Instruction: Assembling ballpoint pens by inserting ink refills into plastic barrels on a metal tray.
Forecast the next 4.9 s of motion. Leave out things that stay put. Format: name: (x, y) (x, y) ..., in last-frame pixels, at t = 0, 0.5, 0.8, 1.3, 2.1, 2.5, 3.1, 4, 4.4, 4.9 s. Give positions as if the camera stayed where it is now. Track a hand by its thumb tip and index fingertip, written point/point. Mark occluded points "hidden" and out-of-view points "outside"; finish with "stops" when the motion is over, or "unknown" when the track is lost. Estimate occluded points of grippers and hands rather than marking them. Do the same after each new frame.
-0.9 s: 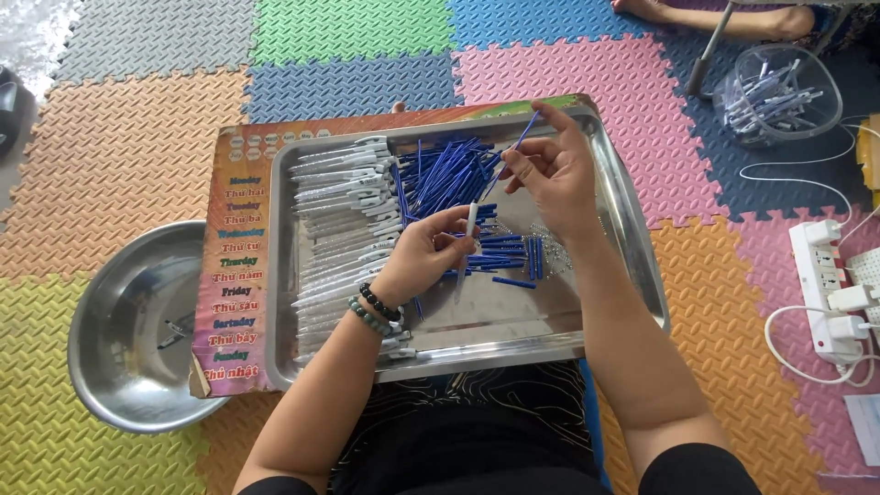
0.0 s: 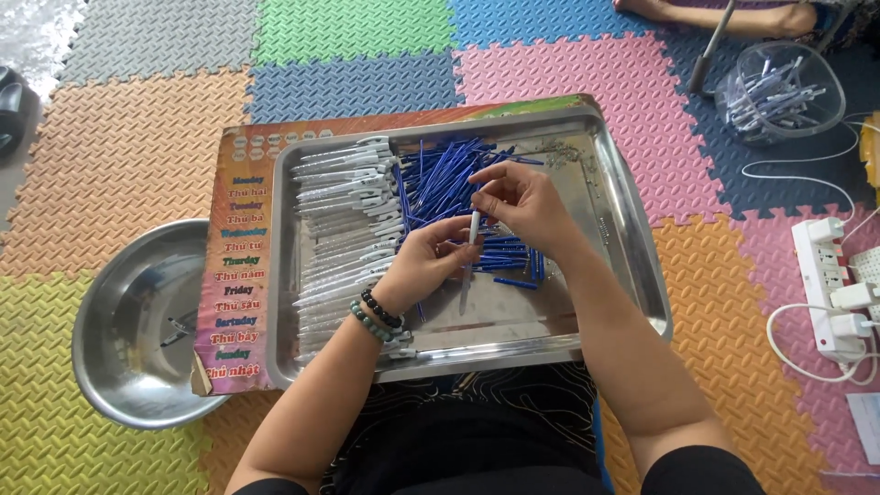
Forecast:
white translucent pen barrel: (470, 252) (468, 251) (458, 245) (444, 225) (452, 236) (455, 241) (441, 235) stops
short blue pen plunger: hidden hidden hidden hidden (496, 189) (475, 176) (467, 193) (475, 188) (470, 193) (469, 193)
left hand: (475, 252)/(476, 218) (472, 247)/(472, 216) (461, 237)/(460, 204) (444, 217)/(431, 168) (454, 229)/(449, 187) (458, 236)/(457, 195) (451, 224)/(453, 189) (445, 222)/(459, 199) stops
right hand: (475, 199)/(477, 180) (471, 194)/(471, 190) (485, 183)/(475, 182) (558, 227)/(558, 222) (504, 213)/(497, 171) (479, 165)/(480, 140) (473, 188)/(469, 181) (482, 175)/(489, 159) (477, 178)/(484, 167) (476, 178)/(477, 176)

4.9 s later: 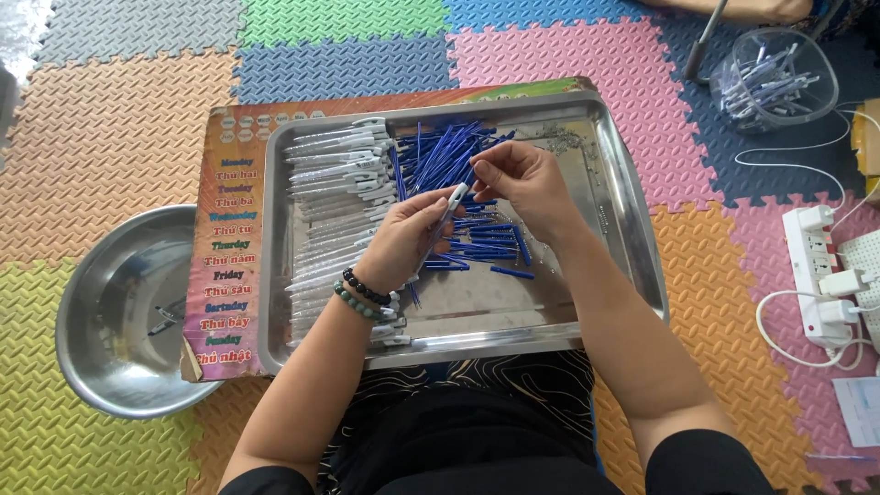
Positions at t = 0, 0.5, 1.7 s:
white translucent pen barrel: (440, 224) (440, 222) (419, 212)
left hand: (442, 202)/(457, 186) (440, 200)/(457, 184) (416, 189)/(431, 171)
right hand: (476, 163)/(477, 162) (467, 171)/(469, 174) (603, 196)/(636, 149)

